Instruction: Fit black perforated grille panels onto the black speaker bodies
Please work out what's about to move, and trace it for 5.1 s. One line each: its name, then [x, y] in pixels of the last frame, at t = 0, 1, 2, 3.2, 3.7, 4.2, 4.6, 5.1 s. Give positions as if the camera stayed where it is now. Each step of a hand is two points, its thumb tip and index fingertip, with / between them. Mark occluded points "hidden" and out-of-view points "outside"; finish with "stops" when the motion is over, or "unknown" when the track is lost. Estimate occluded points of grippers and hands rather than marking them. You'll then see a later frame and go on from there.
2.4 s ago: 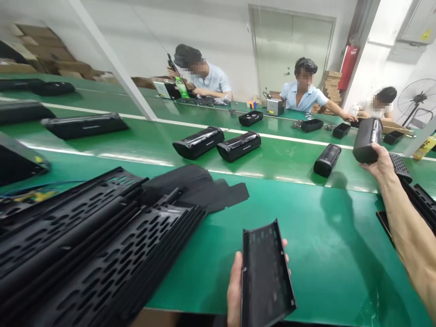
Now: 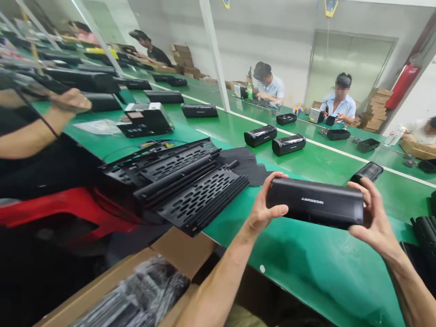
black speaker body: [317, 203] [318, 208] [330, 222] [352, 168] stops
black perforated grille panel: [315, 221] hidden [329, 216] [353, 163] stops
black perforated grille panel: hidden hidden hidden outside outside outside [309, 240] [307, 237]
left hand: [287, 207]/[284, 176] [293, 213]/[286, 185] [308, 207]/[302, 194] unknown
right hand: [352, 226]/[362, 182] [338, 228]/[343, 197] [351, 218]/[346, 209] [381, 192]/[383, 193] outside outside [316, 244]/[321, 250] [285, 189]/[284, 191]

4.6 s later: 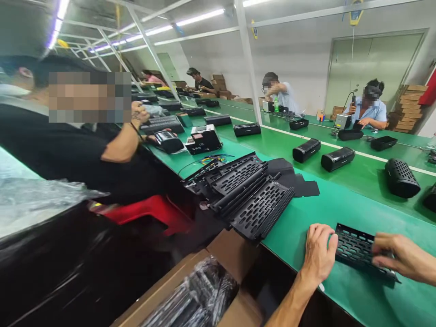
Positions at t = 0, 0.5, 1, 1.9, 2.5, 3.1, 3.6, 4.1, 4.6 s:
black mesh fabric sheet: [305, 188] [305, 188] [338, 199] [370, 249] [367, 244] [375, 246] stops
left hand: [335, 236]/[339, 237] [321, 228]/[324, 226] [324, 211]/[326, 193] [344, 237]/[343, 231] [345, 225]/[335, 226] [353, 241]/[341, 228] [346, 233]/[341, 230] [346, 235]/[342, 231] [345, 232]/[339, 228]
right hand: [369, 256]/[376, 264] [324, 195]/[323, 197] [340, 196]/[340, 204] [380, 243]/[390, 260] [381, 235]/[385, 241] [390, 242]/[382, 236] [390, 240]/[382, 240] [391, 241]/[383, 241] [390, 244]/[383, 241]

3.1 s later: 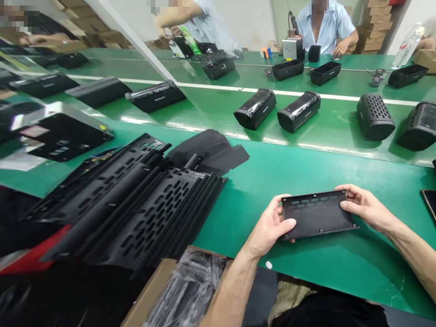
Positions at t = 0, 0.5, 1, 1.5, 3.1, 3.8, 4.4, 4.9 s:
black perforated grille panel: [319, 214] [320, 214] [321, 215] [319, 215] [273, 223] [278, 222] [275, 229] [275, 237]
black mesh fabric sheet: [319, 217] [320, 216] [320, 217] [319, 217] [271, 222] [268, 234] [261, 244] hidden
left hand: [297, 218]/[291, 200] [292, 208]/[293, 200] [293, 210]/[294, 200] [291, 208]/[292, 198] [253, 217]/[281, 211] [255, 228]/[282, 207] [254, 244]/[288, 209] [282, 245]/[291, 196]

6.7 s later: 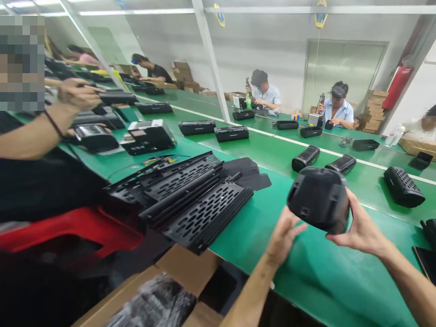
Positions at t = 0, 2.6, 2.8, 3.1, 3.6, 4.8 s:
black perforated grille panel: [208, 212] [208, 212] [211, 213] [194, 207] [311, 250] [313, 253]
black mesh fabric sheet: [258, 182] [258, 182] [258, 182] [259, 185] [308, 190] [315, 244]
left hand: [293, 220]/[302, 198] [149, 232]/[142, 242] [174, 229]/[161, 238] [145, 220]/[136, 230] [292, 238]/[288, 245] [289, 243]/[287, 244]

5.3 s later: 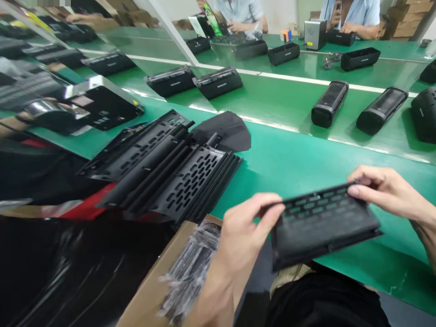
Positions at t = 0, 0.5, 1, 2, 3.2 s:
black perforated grille panel: [324, 224] [320, 203] [317, 205] [315, 205] [315, 201]
black mesh fabric sheet: [325, 231] [320, 207] [317, 206] [315, 206] [314, 202]
left hand: [284, 200]/[285, 200] [293, 195]/[291, 192] [293, 200]/[292, 193] [298, 192]/[292, 195] [290, 198]/[288, 189]
right hand: [341, 185]/[343, 189] [335, 188]/[340, 192] [334, 193]/[337, 192] stops

